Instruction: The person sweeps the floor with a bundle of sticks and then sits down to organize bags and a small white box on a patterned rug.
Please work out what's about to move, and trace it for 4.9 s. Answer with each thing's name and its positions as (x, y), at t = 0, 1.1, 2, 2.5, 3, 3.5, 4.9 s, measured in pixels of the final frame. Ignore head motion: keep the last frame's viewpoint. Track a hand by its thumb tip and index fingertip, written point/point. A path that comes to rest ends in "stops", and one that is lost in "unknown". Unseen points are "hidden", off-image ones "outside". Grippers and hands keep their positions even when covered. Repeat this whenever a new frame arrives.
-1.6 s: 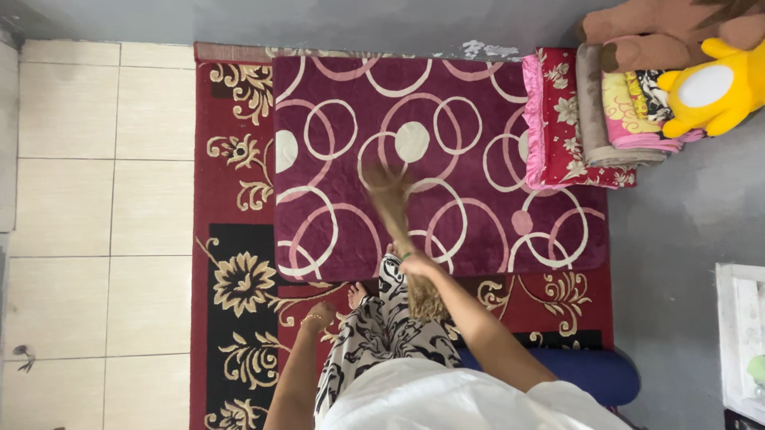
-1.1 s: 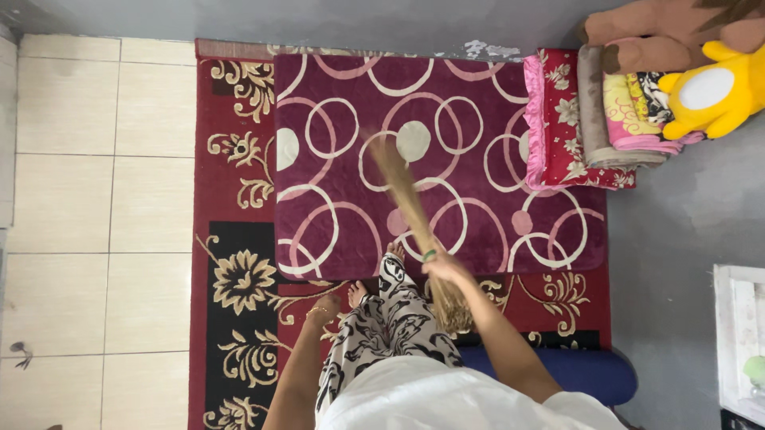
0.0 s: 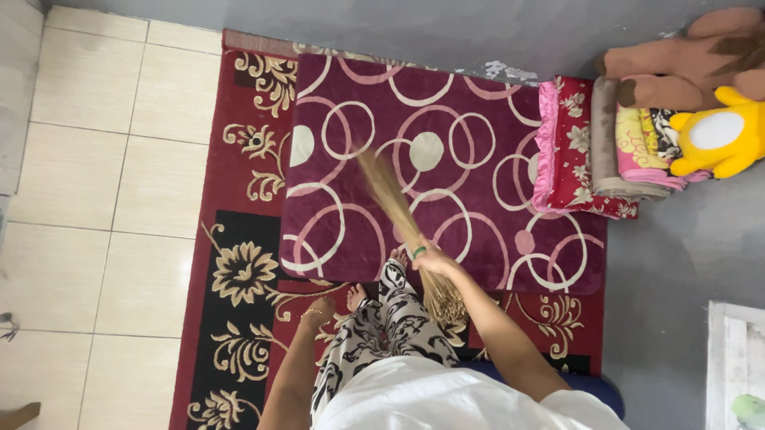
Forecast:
stick broom with green band: (412, 238) (387, 227) (358, 229) (376, 217) (361, 223) (356, 235) (355, 214)
left hand: (340, 297)/(340, 301) (340, 301)/(343, 303) (340, 300)/(342, 302) (335, 304)/(338, 306) (334, 298)/(338, 300) (331, 311)/(336, 315) (322, 289)/(325, 291)
right hand: (415, 268)/(422, 230) (400, 263)/(401, 225) (379, 265)/(372, 224) (376, 246)/(380, 214) (380, 254)/(375, 216) (359, 265)/(360, 231) (372, 245)/(367, 207)

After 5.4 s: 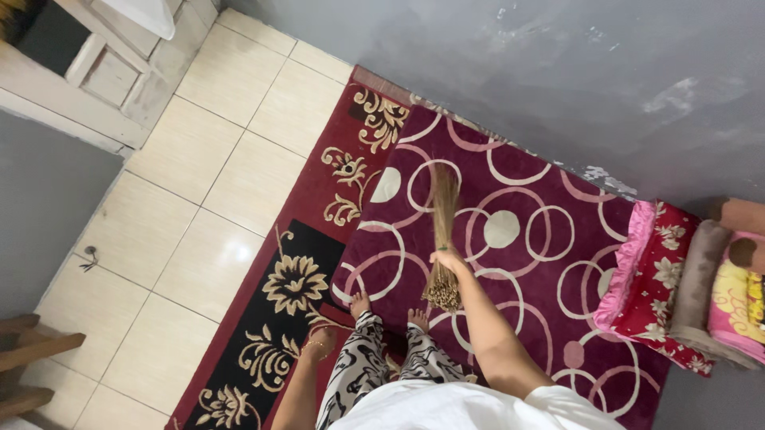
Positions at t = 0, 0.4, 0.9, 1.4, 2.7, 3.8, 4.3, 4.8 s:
stick broom with green band: (443, 235) (399, 238) (437, 214) (391, 255) (373, 269) (378, 301) (463, 288) (422, 312)
left hand: (340, 329)/(341, 330) (340, 317)/(341, 320) (341, 328)/(342, 333) (339, 343)/(340, 348) (344, 348)/(346, 352) (347, 346)/(350, 344) (354, 353)/(355, 352) (348, 352)/(347, 354)
right hand: (428, 261)/(444, 237) (399, 269)/(409, 237) (428, 253)/(446, 225) (386, 284)/(398, 249) (381, 302)/(387, 264) (378, 330)/(380, 299) (455, 323)/(474, 292) (415, 337)/(424, 306)

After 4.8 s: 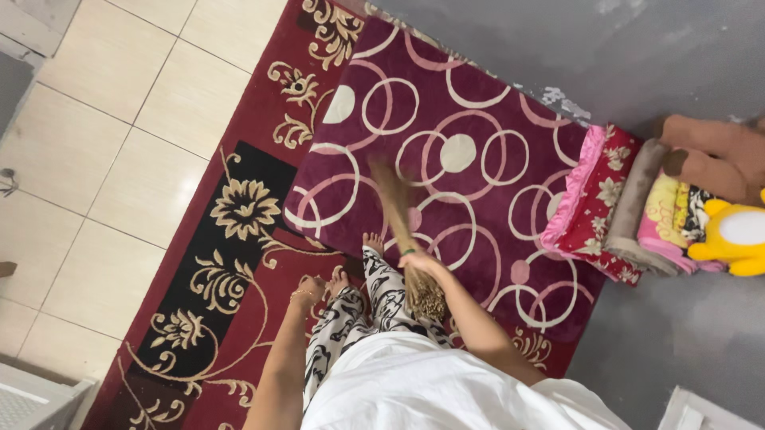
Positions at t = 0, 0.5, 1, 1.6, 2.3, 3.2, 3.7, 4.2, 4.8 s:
stick broom with green band: (404, 239) (434, 224) (369, 256) (420, 216) (361, 250) (345, 266) (437, 221) (372, 273) (438, 222)
left hand: (330, 279)/(330, 281) (327, 279)/(328, 285) (322, 285)/(320, 289) (328, 279)/(330, 282) (326, 285)/(327, 288) (324, 292)/(323, 291) (328, 294)/(327, 297) (330, 296)/(326, 297) (329, 305)/(328, 308)
right hand: (397, 263)/(406, 234) (426, 256)/(444, 224) (371, 285)/(377, 253) (412, 243)/(432, 211) (381, 290)/(380, 252) (361, 300)/(360, 266) (430, 252)/(448, 219) (382, 305)/(382, 272) (433, 256)/(449, 223)

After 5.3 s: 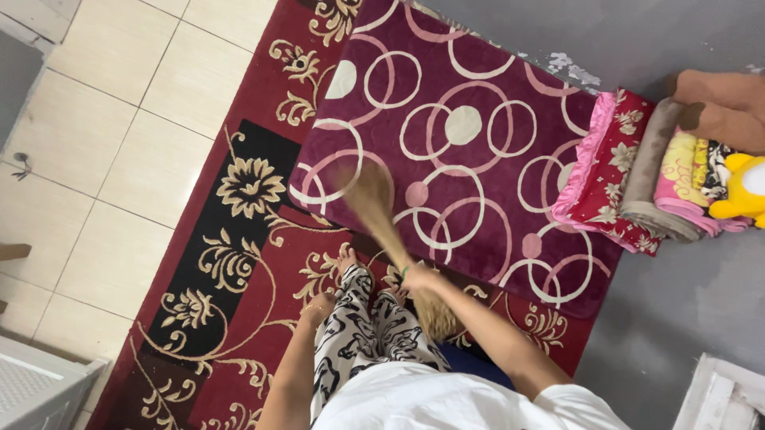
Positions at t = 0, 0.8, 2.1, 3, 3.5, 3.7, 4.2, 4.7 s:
stick broom with green band: (398, 254) (461, 186) (474, 199) (436, 257) (475, 223) (430, 265) (454, 260) (467, 260)
left hand: (340, 298)/(340, 299) (340, 296)/(338, 299) (340, 296)/(340, 297) (352, 289)/(353, 290) (352, 293)/(351, 296) (353, 293)/(351, 295) (356, 282)/(350, 273) (343, 307)/(344, 309)
right hand: (404, 285)/(406, 259) (451, 216)/(469, 185) (466, 231)/(482, 196) (446, 295)/(449, 254) (464, 255)/(473, 240) (432, 297)/(436, 266) (457, 298)/(466, 255) (458, 289)/(461, 276)

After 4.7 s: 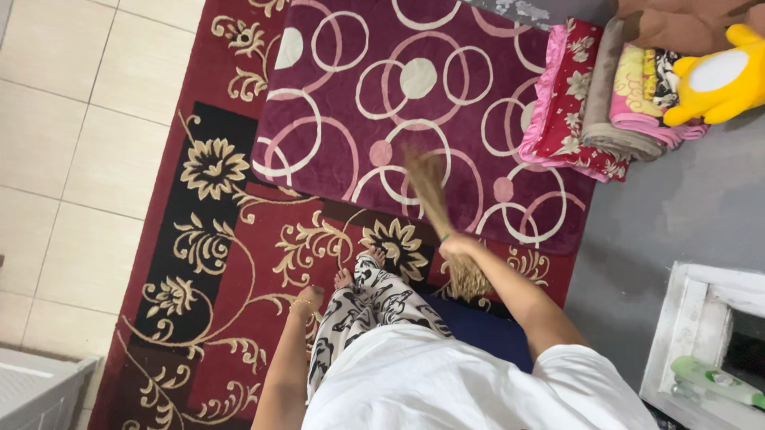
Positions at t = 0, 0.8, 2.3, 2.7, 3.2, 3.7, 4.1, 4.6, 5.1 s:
stick broom with green band: (441, 225) (473, 216) (482, 257) (468, 300) (518, 252) (461, 306) (514, 219) (466, 255) (476, 267)
left hand: (325, 290)/(327, 292) (327, 299)/(329, 301) (341, 315)/(339, 314) (357, 300)/(357, 299) (361, 302)/(359, 305) (373, 285)/(370, 284) (369, 283)/(367, 279) (364, 288)/(364, 290) (372, 277)/(365, 274)
right hand: (436, 255)/(439, 241) (463, 243)/(471, 218) (468, 284)/(479, 268) (476, 339)/(481, 298) (502, 285)/(517, 261) (473, 345)/(473, 301) (511, 255)/(525, 221) (466, 285)/(468, 265) (489, 304)/(487, 264)

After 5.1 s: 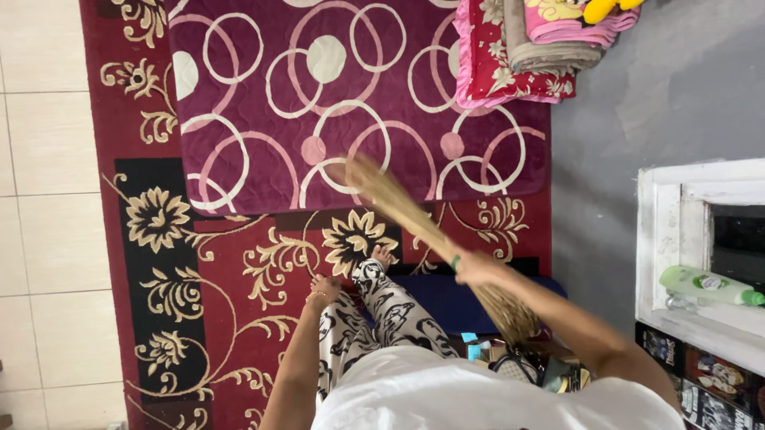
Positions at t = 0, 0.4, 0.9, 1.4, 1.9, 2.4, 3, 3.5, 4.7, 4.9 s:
stick broom with green band: (439, 244) (434, 177) (424, 270) (486, 191) (468, 289) (486, 212) (474, 268) (522, 274) (493, 271) (514, 243)
left hand: (342, 278)/(336, 276) (340, 281)/(321, 268) (345, 282)/(341, 277) (344, 284)/(343, 279) (344, 279)/(344, 282) (348, 281)/(348, 280) (343, 276)/(343, 275) (353, 269)/(353, 270) (341, 238)/(341, 239) (336, 240)/(340, 240)
right hand: (460, 279)/(451, 237) (445, 208)/(442, 173) (454, 303)/(440, 260) (485, 227)/(492, 189) (482, 323)/(477, 281) (492, 248)/(498, 208) (472, 303)/(476, 274) (517, 309)/(530, 282) (482, 300)/(502, 278) (494, 269)/(521, 247)

